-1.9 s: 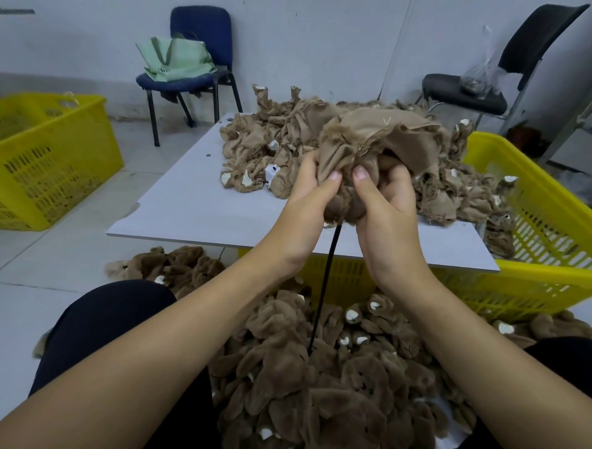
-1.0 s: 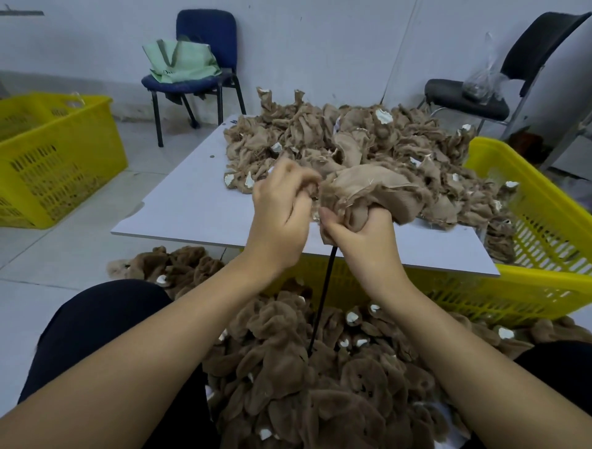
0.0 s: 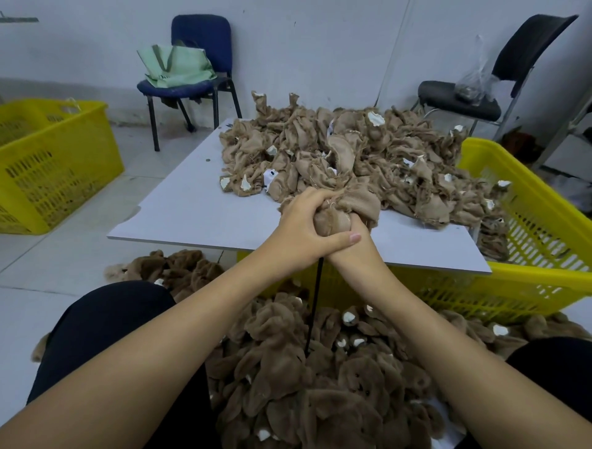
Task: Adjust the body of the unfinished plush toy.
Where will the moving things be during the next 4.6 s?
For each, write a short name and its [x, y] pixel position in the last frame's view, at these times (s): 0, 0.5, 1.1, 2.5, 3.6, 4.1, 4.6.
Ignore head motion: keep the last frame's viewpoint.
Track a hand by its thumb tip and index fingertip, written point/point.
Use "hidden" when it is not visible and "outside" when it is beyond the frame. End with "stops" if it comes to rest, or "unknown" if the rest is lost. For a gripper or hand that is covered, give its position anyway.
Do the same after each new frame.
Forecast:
brown unstuffed plush toy: [344, 209] [332, 220] [329, 208] [325, 223] [337, 243] [335, 245] [338, 233]
left hand: [361, 233]/[345, 197] [336, 241]/[330, 212] [328, 214]/[333, 205] [345, 239]/[332, 227] [336, 280]/[321, 239] [350, 228]/[346, 227] [363, 244]/[341, 228]
right hand: [309, 225]/[311, 213] [334, 200]/[337, 202] [332, 194]/[332, 195] [337, 209]/[332, 214] [311, 224]/[316, 233] [314, 249]/[313, 235] [306, 272]/[306, 246]

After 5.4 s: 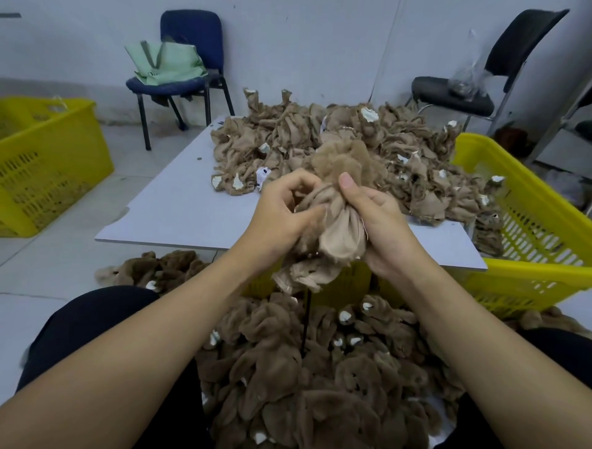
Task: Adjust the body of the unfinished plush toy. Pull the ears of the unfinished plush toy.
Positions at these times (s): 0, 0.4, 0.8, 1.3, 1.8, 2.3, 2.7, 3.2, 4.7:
brown unstuffed plush toy: [333, 215] [318, 200] [332, 182] [302, 171] [293, 171] [319, 160] [292, 166] [310, 154] [298, 127]
left hand: [332, 206]/[326, 199] [315, 192]/[305, 192] [331, 193]/[320, 187] [294, 159]/[291, 172] [287, 173]/[303, 173] [323, 183]/[315, 183] [298, 175]/[294, 179] [307, 176]/[320, 172] [308, 186]/[284, 188]
right hand: [339, 180]/[322, 197] [321, 193]/[332, 198] [338, 173]/[355, 182] [321, 193]/[312, 179] [300, 171]/[313, 173] [331, 165]/[328, 157] [300, 178]/[302, 186] [317, 178]/[329, 182] [316, 184]/[312, 165]

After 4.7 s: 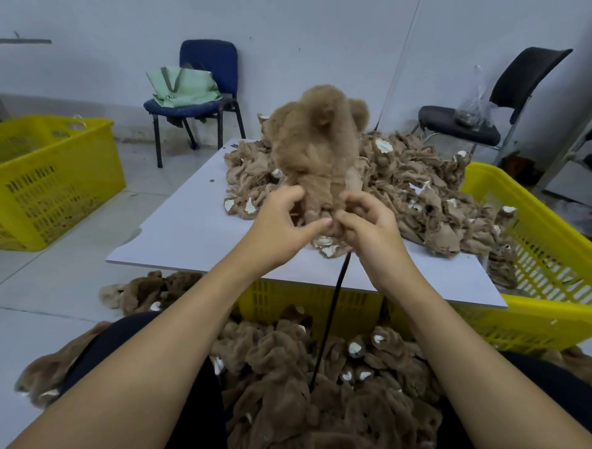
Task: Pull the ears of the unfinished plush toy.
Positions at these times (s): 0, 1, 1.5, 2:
brown unstuffed plush toy: [320, 162] [359, 176] [381, 220] [380, 282]
left hand: [327, 220]/[305, 222] [337, 231]/[325, 240] [334, 258]/[322, 266] [362, 300]/[338, 301]
right hand: [335, 217]/[332, 199] [346, 230]/[346, 214] [352, 254]/[363, 252] [345, 303]/[338, 302]

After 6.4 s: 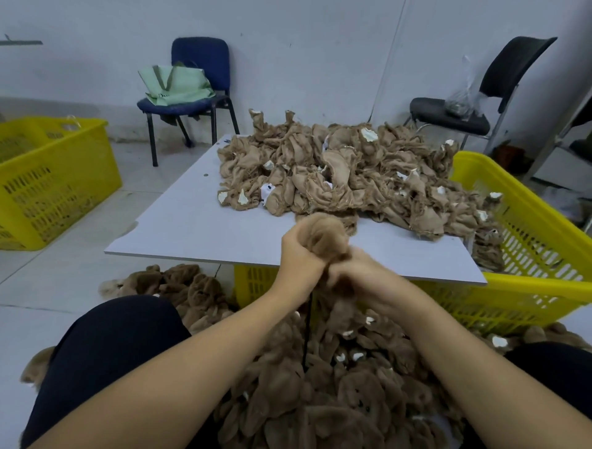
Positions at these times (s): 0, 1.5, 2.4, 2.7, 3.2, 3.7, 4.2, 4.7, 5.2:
brown unstuffed plush toy: [328, 255] [327, 250] [339, 243] [338, 247] [337, 237] [323, 256] [331, 254] [315, 252] [306, 253]
left hand: [342, 243]/[333, 226] [341, 242]/[335, 248] [352, 247]/[347, 233] [348, 247]/[341, 238] [311, 257]/[319, 248] [339, 253]/[325, 235] [322, 240]/[332, 231] [325, 255]/[329, 232] [317, 257]/[327, 234]
right hand: [330, 282]/[313, 265] [330, 278]/[318, 281] [335, 219]/[314, 224] [339, 223]/[326, 222] [354, 194]/[313, 214] [319, 241]/[319, 245] [319, 233]/[317, 229] [322, 244]/[310, 231] [316, 244]/[302, 233]

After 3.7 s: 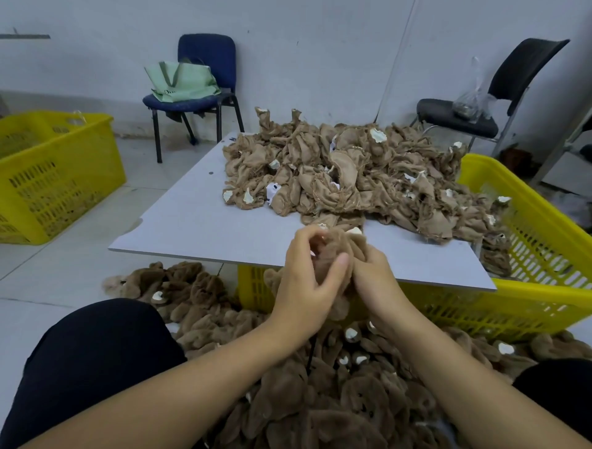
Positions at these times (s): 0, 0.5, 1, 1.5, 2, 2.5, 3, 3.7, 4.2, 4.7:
brown unstuffed plush toy: [331, 259] [340, 258] [323, 254] [314, 255] [317, 255] [309, 266] [324, 253] [328, 258] [332, 255] [324, 262]
left hand: [348, 256]/[334, 237] [331, 242]/[341, 234] [333, 258]/[338, 234] [325, 259]/[336, 237] [319, 258]/[325, 245] [330, 268]/[334, 247] [334, 245]/[330, 227] [324, 249]/[329, 223] [329, 249]/[336, 224] [348, 248]/[337, 245]
right hand: [328, 244]/[327, 247] [328, 235]/[326, 231] [331, 247]/[318, 233] [324, 247]/[310, 235] [337, 251]/[318, 231] [323, 261]/[313, 260] [333, 236]/[322, 227] [325, 245]/[315, 237] [327, 244]/[321, 240] [325, 262]/[314, 262]

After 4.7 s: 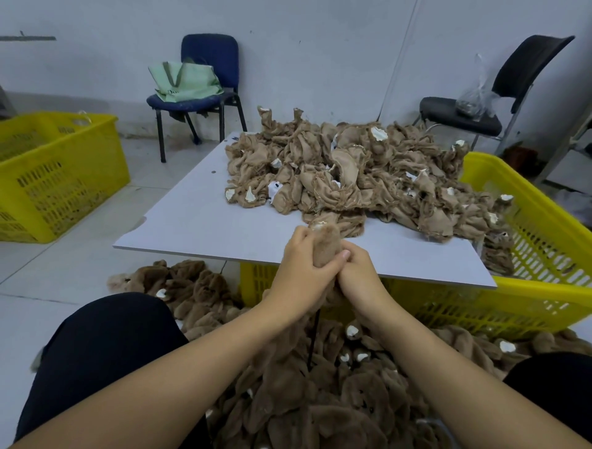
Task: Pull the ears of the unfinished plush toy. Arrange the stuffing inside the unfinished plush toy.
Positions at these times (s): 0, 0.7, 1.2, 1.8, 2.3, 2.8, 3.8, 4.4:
brown unstuffed plush toy: [324, 259] [321, 298] [320, 269] [315, 299] [300, 305] [306, 280] [337, 295] [348, 285]
left hand: [347, 245]/[337, 242] [337, 260]/[341, 265] [332, 231]/[326, 222] [327, 269]/[329, 261] [343, 287]/[344, 254] [329, 253]/[344, 232] [336, 216]/[316, 233] [340, 229]/[332, 236]
right hand: [325, 259]/[314, 259] [317, 246]/[315, 263] [330, 211]/[311, 230] [314, 231]/[301, 251] [318, 218]/[302, 237] [343, 182]/[307, 211] [327, 230]/[333, 254] [347, 198]/[321, 228]

